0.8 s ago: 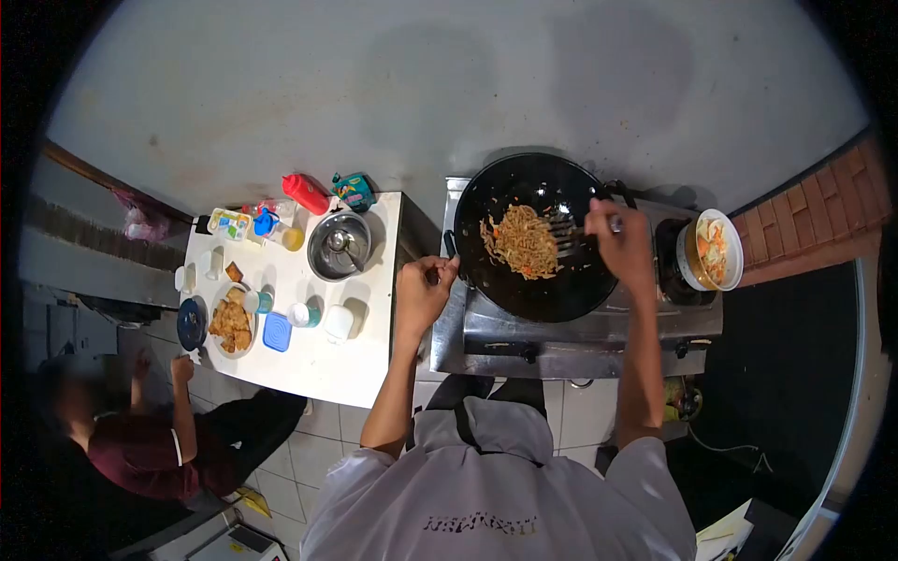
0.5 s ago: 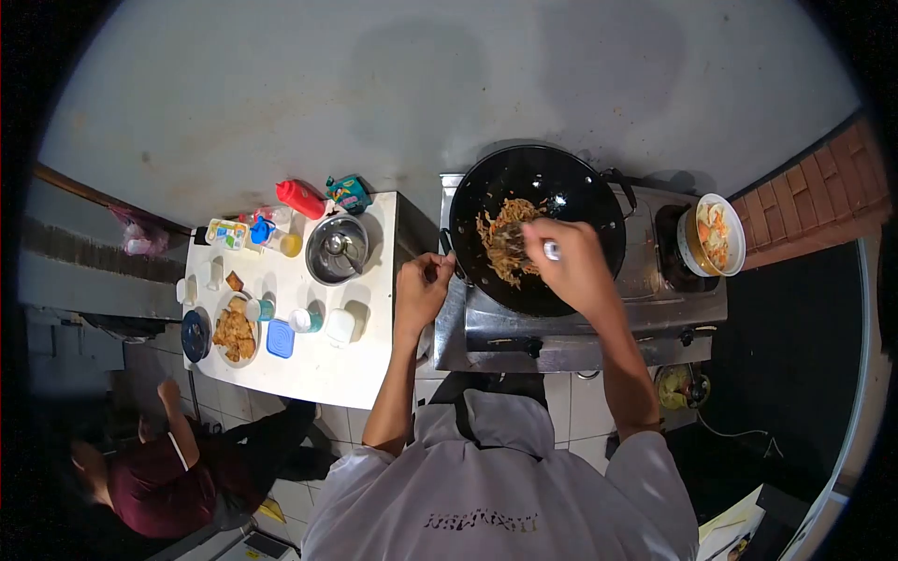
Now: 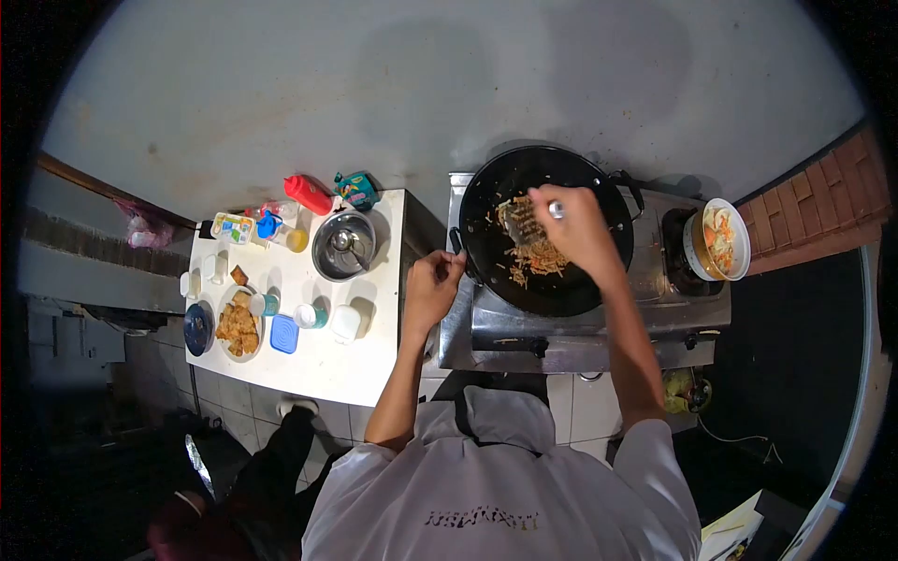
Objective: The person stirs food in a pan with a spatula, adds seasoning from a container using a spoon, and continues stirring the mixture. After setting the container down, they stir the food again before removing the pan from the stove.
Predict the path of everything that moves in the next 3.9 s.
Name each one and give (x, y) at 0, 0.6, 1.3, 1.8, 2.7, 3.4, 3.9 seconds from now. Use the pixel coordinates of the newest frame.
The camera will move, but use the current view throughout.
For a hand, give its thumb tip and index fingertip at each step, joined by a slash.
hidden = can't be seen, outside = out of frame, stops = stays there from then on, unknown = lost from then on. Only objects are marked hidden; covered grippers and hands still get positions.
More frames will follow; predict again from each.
slotted metal spatula: (533, 216) (555, 264) (585, 289) (604, 205) (579, 216) (558, 237) (613, 233)
pile of fried noodles: (535, 245) (538, 226) (540, 227) (550, 228) (530, 244) stops
right hand: (532, 194)/(537, 205) (556, 265)/(570, 273) (582, 309)/(605, 297) (602, 186)/(611, 196) (579, 178)/(589, 208) (556, 210)/(567, 225) (631, 220)/(626, 222)

